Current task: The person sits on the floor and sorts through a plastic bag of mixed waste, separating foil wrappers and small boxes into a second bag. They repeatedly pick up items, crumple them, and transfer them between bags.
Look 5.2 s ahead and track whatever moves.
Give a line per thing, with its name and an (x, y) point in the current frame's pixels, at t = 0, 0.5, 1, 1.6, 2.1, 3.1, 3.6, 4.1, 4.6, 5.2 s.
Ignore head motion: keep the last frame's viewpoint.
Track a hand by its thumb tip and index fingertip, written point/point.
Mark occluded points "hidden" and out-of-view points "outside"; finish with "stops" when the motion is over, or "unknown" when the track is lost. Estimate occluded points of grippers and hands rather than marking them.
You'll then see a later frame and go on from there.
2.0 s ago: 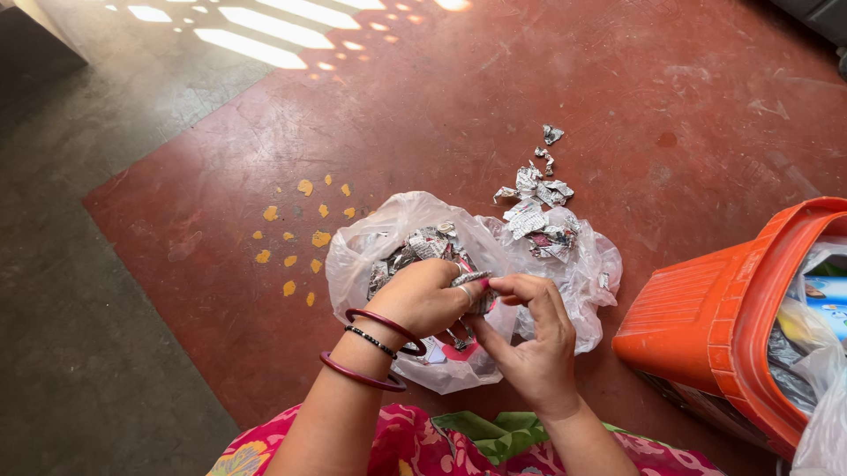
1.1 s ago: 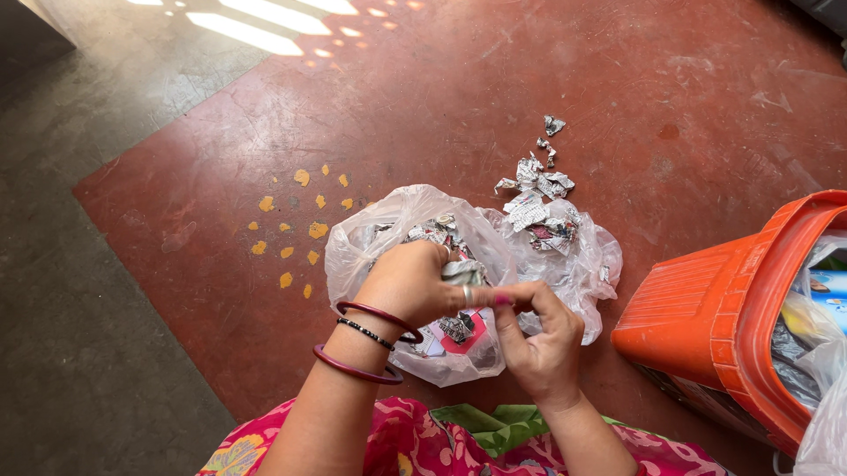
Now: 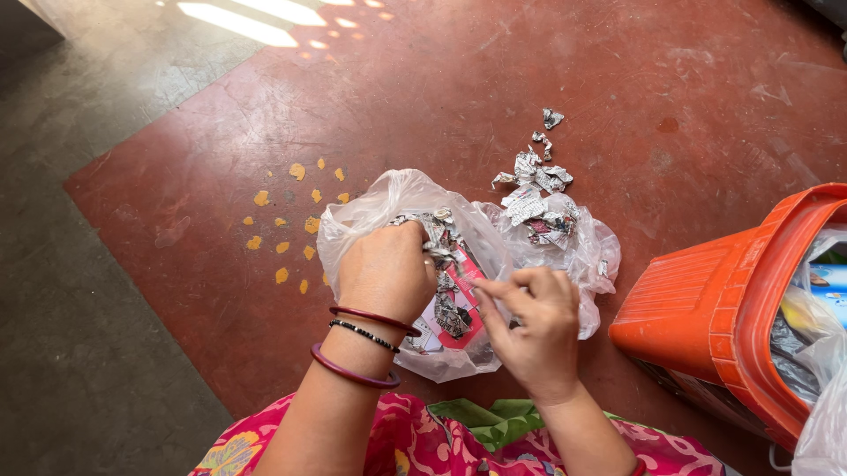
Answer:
small crumpled newspaper piece: (443, 251) (476, 264) (476, 277) (472, 293) hidden hidden hidden hidden hidden hidden
crumpled newspaper wad with reddish print: (541, 216) (541, 216) (541, 216) (541, 216) (541, 216) (574, 216) (511, 250) (519, 249) (513, 271) (512, 270)
left hand: (420, 257)/(418, 249) (470, 271)/(467, 261) (473, 242)/(465, 243) (488, 242)/(472, 282) (443, 269)/(466, 244) (459, 262)/(466, 245) (463, 259)/(461, 244) (420, 264)/(431, 235) (451, 253)/(441, 250) (485, 257)/(471, 252)
right hand: (481, 298)/(481, 285) (481, 292)/(495, 261) (471, 298)/(484, 270) (479, 300)/(484, 287) (541, 254)/(549, 226) (578, 221)/(579, 205) (523, 248)/(512, 243) (530, 245)/(520, 240) (508, 252)/(489, 252) (524, 242)/(488, 242)

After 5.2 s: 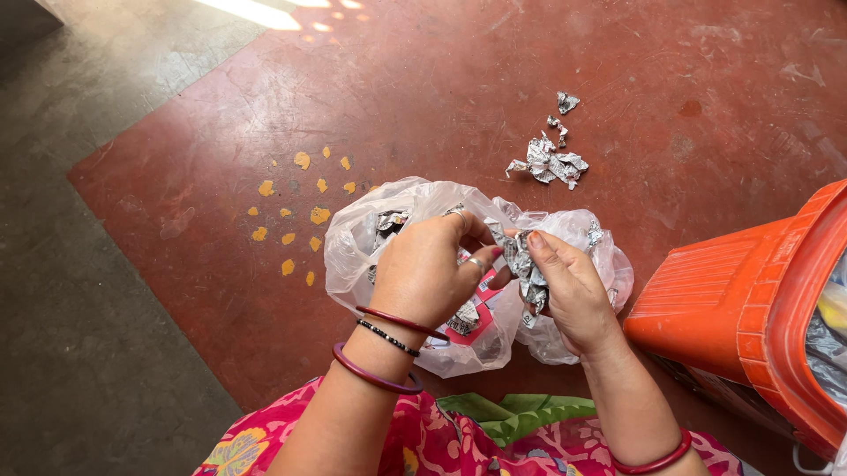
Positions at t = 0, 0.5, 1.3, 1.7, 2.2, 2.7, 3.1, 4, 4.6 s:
plastic bag filled with paper scraps: (422, 276) (422, 276) (422, 276) (422, 276) (422, 276) (421, 273) (433, 248) (435, 253) (440, 253)
crumpled newspaper wad with reddish print: (525, 267) (528, 264) (526, 269) (510, 266) (498, 263) (456, 243) hidden hidden hidden
left hand: (497, 253)/(482, 247) (436, 243)/(433, 241) (447, 264)/(445, 244) (471, 259)/(464, 261) (495, 285)/(490, 254) (424, 263)/(425, 218) (436, 252)/(438, 169) (444, 264)/(459, 228) (443, 265)/(454, 225)
right hand: (538, 236)/(500, 236) (540, 234)/(503, 232) (537, 235)/(498, 230) (540, 236)/(497, 225) (583, 227)/(521, 205) (493, 294)/(512, 261) (506, 285)/(506, 243) (548, 260)/(537, 240) (603, 313)/(612, 283)

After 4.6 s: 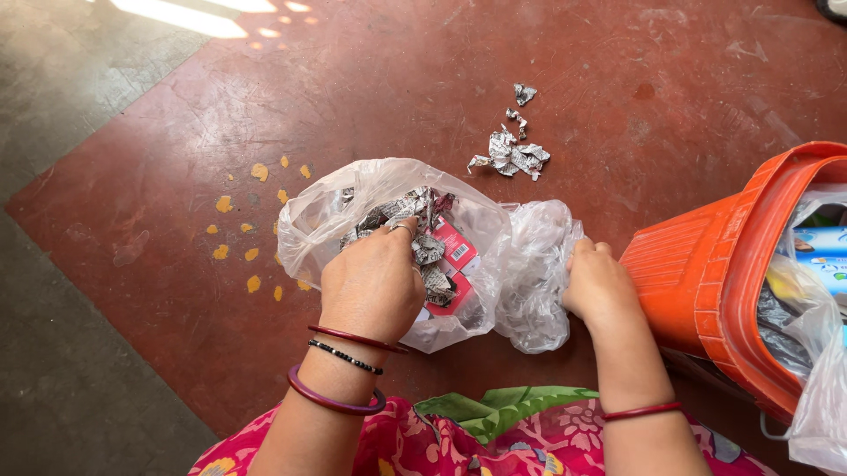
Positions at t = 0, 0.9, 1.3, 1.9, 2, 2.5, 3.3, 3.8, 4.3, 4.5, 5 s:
bunch of torn newspaper scraps: (512, 151) (512, 151) (508, 154) (521, 179) (538, 176) (519, 317) (519, 298) (517, 290) (504, 263) (500, 272) (483, 273)
left hand: (400, 264)/(409, 222) (402, 255)/(413, 227) (405, 254)/(413, 217) (413, 267)/(426, 231) (412, 271)/(429, 235) (513, 365)/(479, 325) (398, 241)/(392, 235) (481, 294)/(503, 236) (473, 250)/(471, 235) (439, 237)/(443, 221) (446, 249)/(441, 238)
right hand: (571, 295)/(578, 265) (520, 211)/(539, 181) (478, 140)/(522, 71) (514, 180)/(514, 163) (531, 162)/(538, 144) (511, 304)/(522, 279) (530, 266)/(523, 256) (552, 255)/(511, 253) (554, 255)/(507, 255) (553, 254)/(508, 257) (493, 284)/(491, 277)

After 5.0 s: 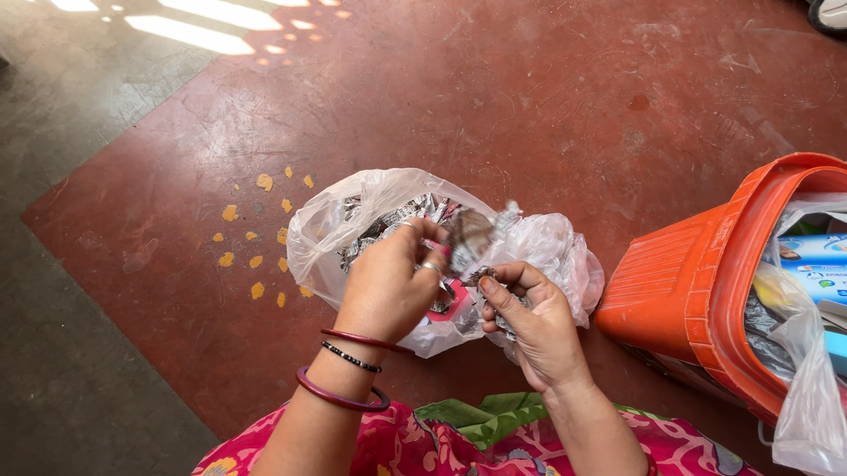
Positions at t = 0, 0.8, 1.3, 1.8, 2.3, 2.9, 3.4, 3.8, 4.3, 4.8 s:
bunch of torn newspaper scraps: (482, 275) (496, 308) (499, 289) (489, 269) (495, 267) (503, 291) hidden hidden hidden hidden
left hand: (446, 252)/(442, 242) (470, 266)/(461, 262) (490, 295)/(505, 257) (471, 257)/(469, 252) (406, 231)/(406, 222) (433, 239)/(426, 210) (452, 282)/(463, 265) (425, 253)/(432, 228) (439, 259)/(434, 239) (426, 253)/(427, 233)
right hand: (492, 285)/(490, 279) (502, 276)/(488, 275) (567, 248)/(495, 254) (516, 268)/(493, 256) (505, 277)/(502, 262) (575, 250)/(509, 246) (578, 255)/(497, 249) (482, 382)/(479, 351) (488, 370)/(486, 356) (487, 298)/(496, 276)

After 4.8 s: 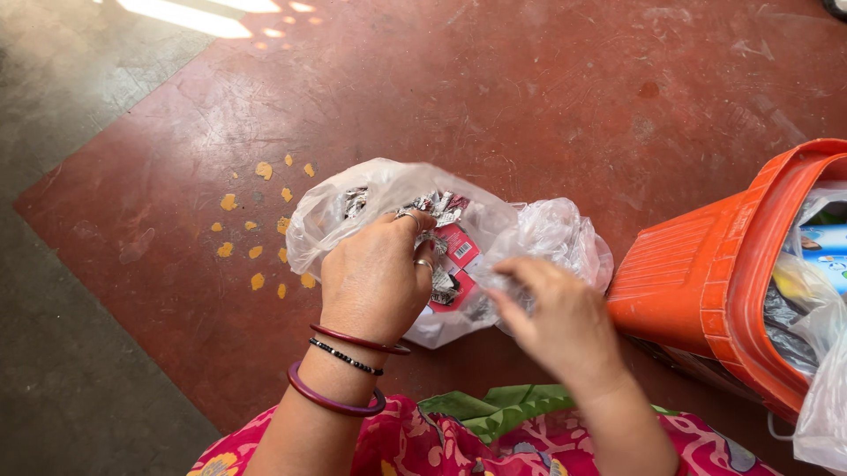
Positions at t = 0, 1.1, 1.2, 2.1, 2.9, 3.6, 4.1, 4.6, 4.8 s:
empty translucent plastic bag: (553, 254) (554, 164) (529, 169) (343, 170) (361, 157) (383, 165) (389, 165) (381, 157) (381, 157)
left hand: (430, 247)/(431, 226) (491, 229)/(473, 181) (480, 227)/(454, 172) (354, 174)/(387, 161) (371, 181)/(390, 213) (388, 182)/(386, 229) (423, 212)/(402, 255) (346, 308)/(337, 305) (182, 300)/(184, 260)
right hand: (491, 293)/(500, 271) (582, 267)/(600, 204) (545, 277)/(521, 250) (501, 275)/(501, 248) (531, 260)/(515, 245) (541, 236)/(545, 194) (498, 260)/(495, 228) (339, 326)/(337, 283) (230, 316)/(209, 289)

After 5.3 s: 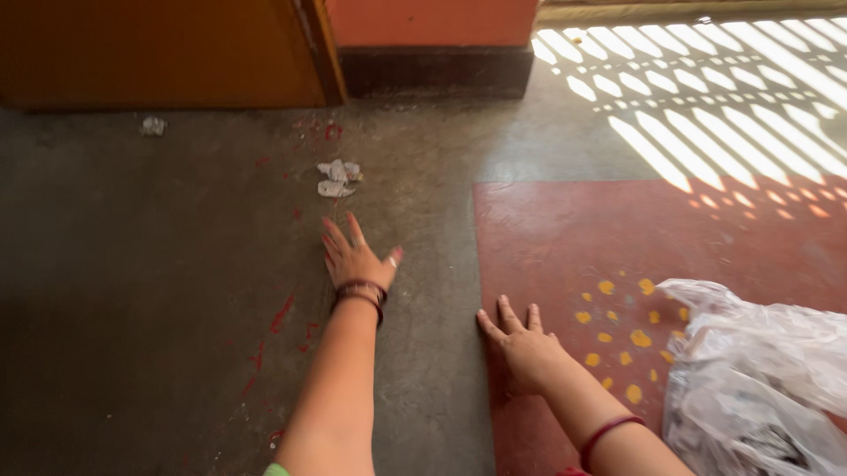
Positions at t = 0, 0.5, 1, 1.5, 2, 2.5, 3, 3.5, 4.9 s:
crumpled whitish paper piece: (339, 178) (339, 182) (418, 214) (710, 365) outside outside outside hidden hidden
left hand: (401, 252)/(347, 213) (384, 204)/(364, 179) (426, 241)/(427, 236) (728, 389)/(718, 369) outside (760, 446)/(790, 433) (741, 462)/(805, 430) (745, 432)/(844, 402) outside
right hand: (520, 393)/(479, 313) (522, 388)/(474, 308) (506, 384)/(471, 306) (754, 473)/(750, 441) outside outside outside outside outside

